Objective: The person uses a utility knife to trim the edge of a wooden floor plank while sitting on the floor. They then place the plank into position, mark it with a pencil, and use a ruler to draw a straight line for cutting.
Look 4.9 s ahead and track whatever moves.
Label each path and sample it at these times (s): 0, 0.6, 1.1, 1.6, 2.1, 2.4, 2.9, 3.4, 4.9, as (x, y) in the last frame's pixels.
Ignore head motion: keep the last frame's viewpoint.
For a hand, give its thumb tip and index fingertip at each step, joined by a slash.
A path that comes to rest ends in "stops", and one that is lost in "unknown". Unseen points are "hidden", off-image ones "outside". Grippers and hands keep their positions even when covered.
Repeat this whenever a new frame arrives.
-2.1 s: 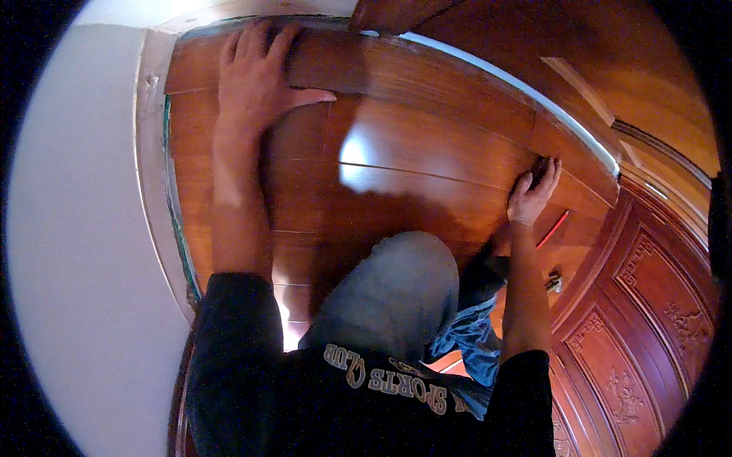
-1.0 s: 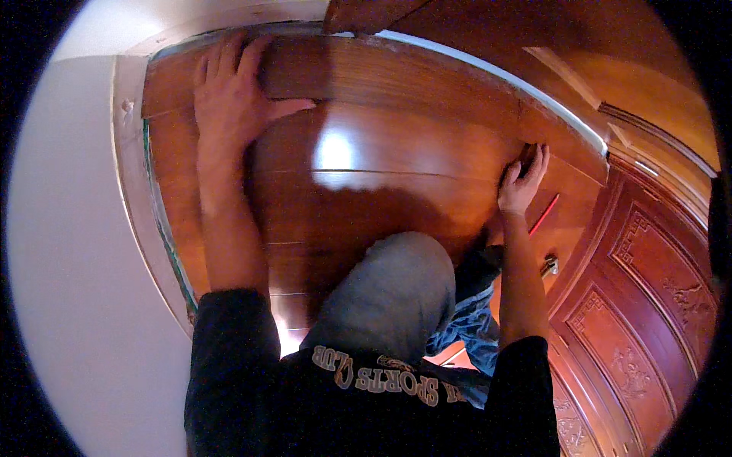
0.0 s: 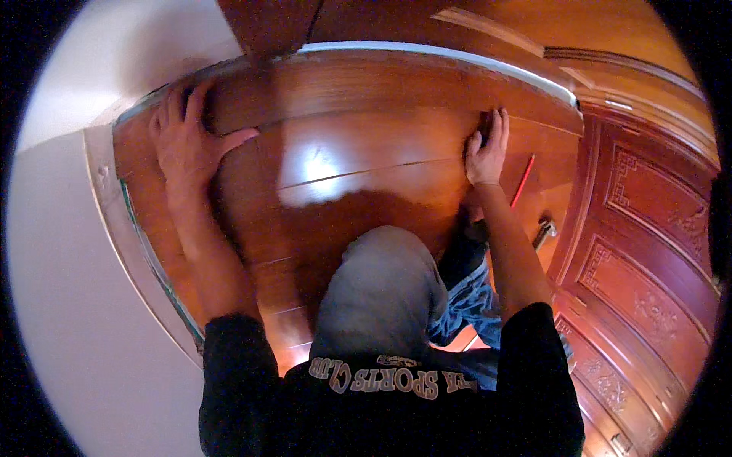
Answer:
long wooden floor plank: (334, 82) (385, 85) (352, 88) (346, 87) (341, 88) (329, 91) (376, 83) (386, 69) (421, 79)
red pencil: (523, 181) (523, 181) (523, 181) (523, 181) (532, 181) (529, 187) (541, 196) (542, 198) (546, 146)
left hand: (250, 127)/(209, 80) (255, 138)/(215, 76) (254, 134)/(212, 79) (265, 129)/(222, 76) (265, 126)/(222, 77) (259, 127)/(217, 76) (260, 122)/(221, 67) (250, 110)/(217, 58) (266, 92)/(236, 45)
right hand: (480, 132)/(496, 109) (497, 90)/(525, 117) (501, 98)/(522, 116) (512, 100)/(532, 112) (523, 198)/(537, 197) (516, 201)/(529, 193) (516, 199)/(533, 187) (512, 196)/(520, 188) (512, 136)/(532, 125)

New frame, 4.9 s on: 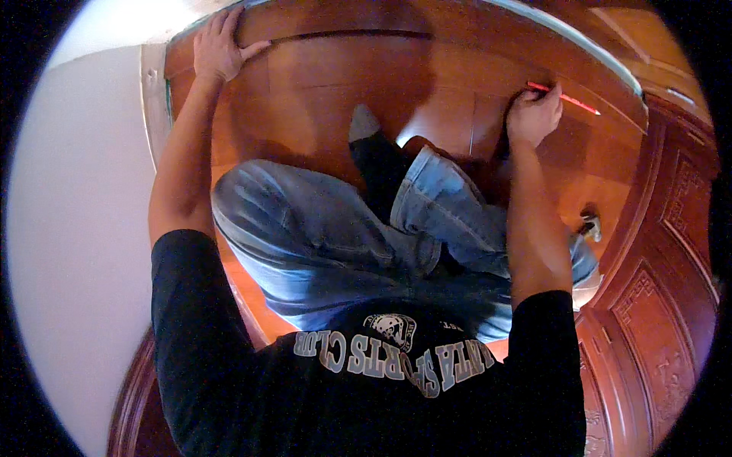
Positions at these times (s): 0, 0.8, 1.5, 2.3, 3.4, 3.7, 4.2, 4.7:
long wooden floor plank: (406, 18) (379, 9) (402, 9) (385, 36) (408, 43) (407, 41) (379, 43) (377, 51)
red pencil: (563, 97) (559, 98) (564, 89) (592, 113) (578, 106) (574, 105) (573, 105) (586, 124)
left hand: (266, 40)/(239, 6) (277, 46)/(242, 9) (250, 42)/(229, 11) (246, 71)/(218, 37) (249, 73)/(224, 36) (238, 76)/(212, 39) (257, 76)/(229, 40) (285, 78)/(257, 34)
right hand: (533, 93)/(559, 83) (540, 93)/(561, 84) (521, 84)/(540, 74) (565, 94)/(579, 100) (541, 92)/(566, 93) (527, 87)/(557, 87) (554, 97)/(574, 95) (575, 116)/(592, 114)

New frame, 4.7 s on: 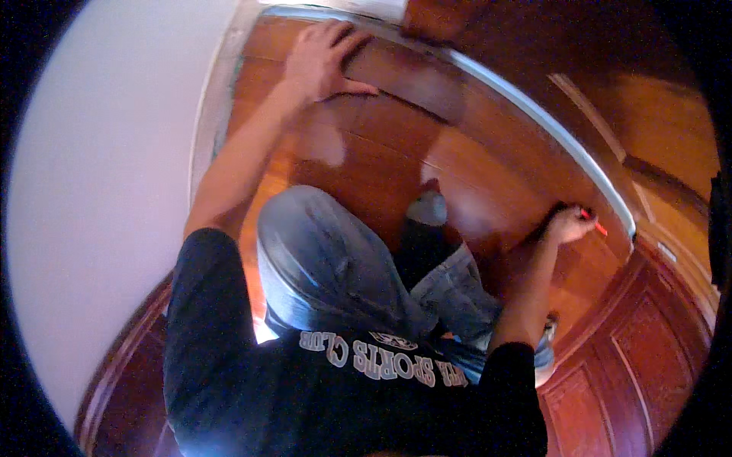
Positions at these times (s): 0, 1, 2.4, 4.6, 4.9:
long wooden floor plank: (455, 101) (474, 95) hidden (466, 1) (483, 37)
red pencil: (594, 222) (593, 223) hidden (587, 152) (580, 156)
left hand: (372, 88)/(368, 33) (392, 79)/(389, 30) (522, 279)/(592, 296) outside outside
right hand: (582, 209)/(595, 211) (586, 203)/(597, 214) (474, 104)/(485, 99) (575, 120)/(589, 139) (566, 121)/(582, 147)

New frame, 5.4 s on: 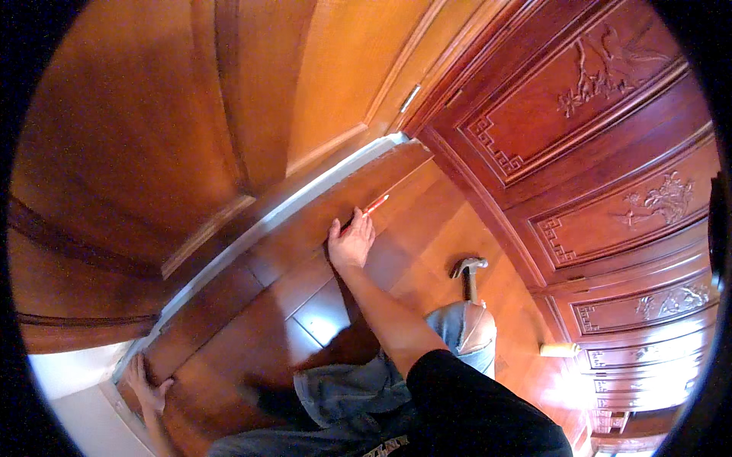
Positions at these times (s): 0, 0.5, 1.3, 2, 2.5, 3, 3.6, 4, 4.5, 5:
long wooden floor plank: (245, 275) (239, 303) (204, 325) stops
red pencil: (369, 209) (412, 212) (333, 248) (211, 293) (209, 294) (214, 292) stops
left hand: (172, 382)/(138, 355) (188, 371)/(159, 341) (190, 368)/(161, 340) stops
right hand: (337, 221)/(361, 209) (386, 215)/(402, 204) (310, 262)/(322, 236) (197, 298)/(196, 292) (195, 301)/(194, 294) (200, 300)/(199, 296) stops

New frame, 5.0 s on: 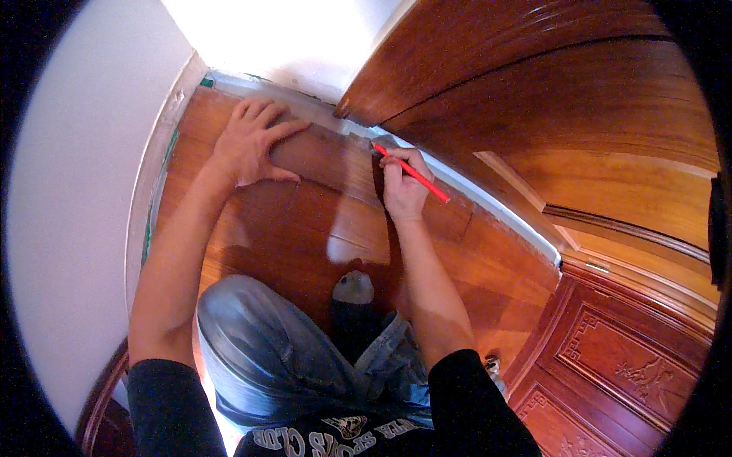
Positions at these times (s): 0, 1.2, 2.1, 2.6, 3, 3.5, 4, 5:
long wooden floor plank: (360, 171) (362, 170) (361, 170) (363, 170) (362, 170) (363, 169) (364, 169) (378, 169)
red pencil: (409, 170) (413, 168) (413, 170) (413, 171) (410, 170) (414, 172) (413, 177) (389, 277)
left hand: (291, 179)/(306, 120) (289, 178)/(306, 119) (291, 176)/(306, 119) (291, 176)/(305, 120) (289, 174)/(304, 119) (291, 176)/(307, 117) (288, 171)/(306, 118) (274, 164)/(286, 108)
right hand: (390, 159)/(388, 155) (394, 158)/(391, 153) (394, 159)/(390, 155) (393, 160)/(389, 156) (393, 159)/(389, 155) (394, 160)/(390, 155) (389, 162)/(385, 160) (383, 281)/(383, 260)

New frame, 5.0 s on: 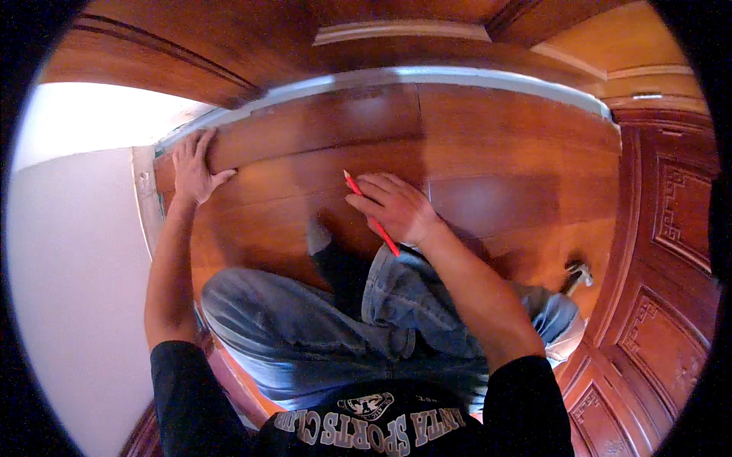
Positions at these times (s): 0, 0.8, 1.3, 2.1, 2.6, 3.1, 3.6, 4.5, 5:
long wooden floor plank: (326, 119) (314, 126) (310, 126) (297, 129) (289, 128) (266, 140) (258, 141) stops
red pencil: (372, 214) (388, 210) (391, 207) (395, 206) (332, 180) (277, 121) stops
left hand: (233, 172)/(212, 130) (243, 169)/(222, 125) stops
right hand: (372, 220)/(351, 199) (382, 213)/(364, 194) (388, 211)/(370, 193) (392, 209)/(373, 191) (319, 173)/(304, 160) (256, 126)/(258, 116) (257, 126)/(259, 120) stops

